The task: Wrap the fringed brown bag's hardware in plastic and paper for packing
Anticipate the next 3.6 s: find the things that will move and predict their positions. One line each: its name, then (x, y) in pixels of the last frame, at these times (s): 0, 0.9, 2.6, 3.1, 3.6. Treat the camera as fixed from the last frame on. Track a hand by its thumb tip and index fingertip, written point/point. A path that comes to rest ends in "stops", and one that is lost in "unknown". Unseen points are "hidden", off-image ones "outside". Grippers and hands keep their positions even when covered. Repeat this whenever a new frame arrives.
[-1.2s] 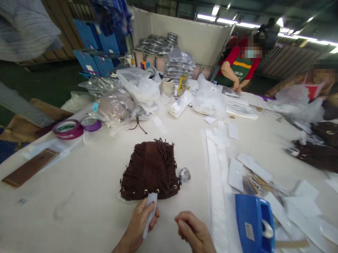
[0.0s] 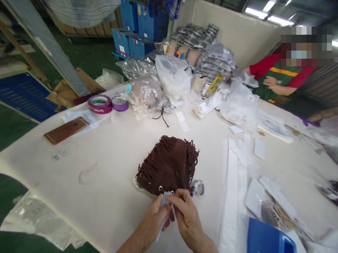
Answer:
small white paper wrap: (165, 209) (155, 217) hidden hidden (153, 215)
piece of clear tape: hidden hidden outside outside (174, 235)
left hand: (171, 204)/(172, 207) (163, 208)/(157, 203) unknown
right hand: (176, 204)/(165, 200) (162, 203)/(157, 212) outside outside (170, 233)/(162, 237)

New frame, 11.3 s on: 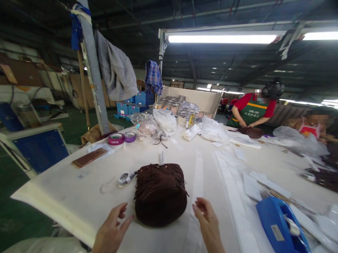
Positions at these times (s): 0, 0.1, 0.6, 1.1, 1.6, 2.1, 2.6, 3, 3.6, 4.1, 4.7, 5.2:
brown fringed bag: (161, 194) (159, 194) (160, 194) (160, 192) (158, 192) (154, 191) (154, 191) (151, 190) (151, 190) (151, 189) (150, 192) (149, 193)
small white paper wrap: (161, 158) (161, 158) (161, 158) (159, 158) (159, 159) (154, 156) stops
left hand: (128, 212)/(124, 204) (141, 211)/(137, 203) (144, 199)/(138, 198) (143, 203)/(139, 199) (141, 194)/(134, 199) (130, 205)/(133, 209) (143, 205)/(146, 192) (151, 203)/(155, 204) (152, 207)/(159, 200) (153, 198)/(159, 187) (144, 181)/(144, 174) (152, 194)/(153, 181)
right hand: (194, 201)/(195, 196) (185, 203)/(185, 195) (180, 197)/(184, 195) (179, 198)/(184, 197) (176, 194)/(180, 193) (175, 200)/(175, 197) (175, 202)/(173, 201) (174, 202)/(174, 200) (171, 199)/(164, 191) (154, 204)/(152, 192) (154, 203)/(152, 190) (157, 198)/(154, 188)

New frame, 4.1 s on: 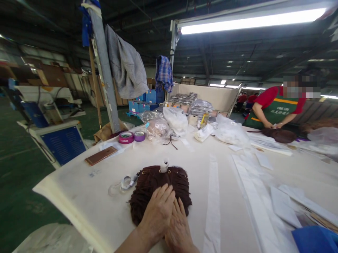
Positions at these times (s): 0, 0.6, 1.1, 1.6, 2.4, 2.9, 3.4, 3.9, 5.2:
small white paper wrap: (165, 165) (165, 165) (165, 165) (165, 165) (155, 167) (159, 167) stops
left hand: (162, 208)/(169, 196) (153, 187)/(153, 178) (161, 202)/(163, 187) (130, 209)/(133, 203) (139, 209)/(137, 202) (133, 201)/(131, 206) (123, 212)/(132, 201) (128, 211)/(136, 203) (154, 207)/(159, 192)
right hand: (163, 215)/(162, 200) (163, 214)/(162, 198) (167, 209)/(163, 196) (165, 203)/(165, 189) (161, 207)/(158, 200) (159, 225)/(152, 210) (157, 229)/(151, 211) (151, 233)/(150, 209) (180, 215)/(179, 208)

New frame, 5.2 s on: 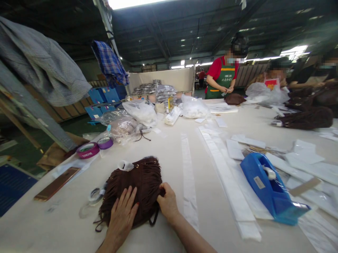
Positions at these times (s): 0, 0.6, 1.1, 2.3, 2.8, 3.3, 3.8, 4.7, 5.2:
brown fringed bag: (132, 191) (132, 194) (131, 193) (134, 195) (132, 194) (132, 194) (130, 198) (134, 200) (139, 196)
small white paper wrap: (126, 166) (126, 166) (126, 166) (126, 166) (126, 166) (137, 164) (138, 163) (139, 165) (135, 165)
left hand: (133, 204)/(135, 189) (134, 203)/(136, 188) (135, 203)/(136, 188) (137, 204)/(138, 188) (164, 164)/(161, 161) (154, 161)/(153, 159) (155, 162)/(154, 159) (156, 161)/(155, 160) (154, 160)/(153, 158)
right hand: (159, 197)/(157, 192) (161, 206)/(158, 202) (162, 199)/(155, 195) (166, 211)/(157, 205) (165, 212)/(158, 207) (165, 209)/(161, 206) (159, 191)/(157, 192) (157, 199)/(163, 198) (154, 204)/(152, 188)

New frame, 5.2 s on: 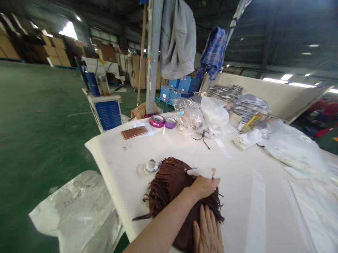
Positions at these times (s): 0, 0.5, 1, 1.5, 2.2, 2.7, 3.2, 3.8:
brown fringed bag: (182, 202) (179, 198) (179, 195) (177, 195) (178, 191) stops
small white paper wrap: (201, 172) (194, 168) stops
left hand: (222, 182)/(219, 177) (163, 208)/(163, 197) (166, 216)/(160, 199) (145, 211)/(152, 202) (143, 218)/(157, 198) unknown
right hand: (190, 225)/(199, 206) (195, 215)/(195, 203) (171, 161)/(172, 162) (166, 163)/(166, 164) (165, 167)/(163, 167) (165, 164)/(165, 164) (168, 161)/(169, 161) (168, 163)/(169, 162)

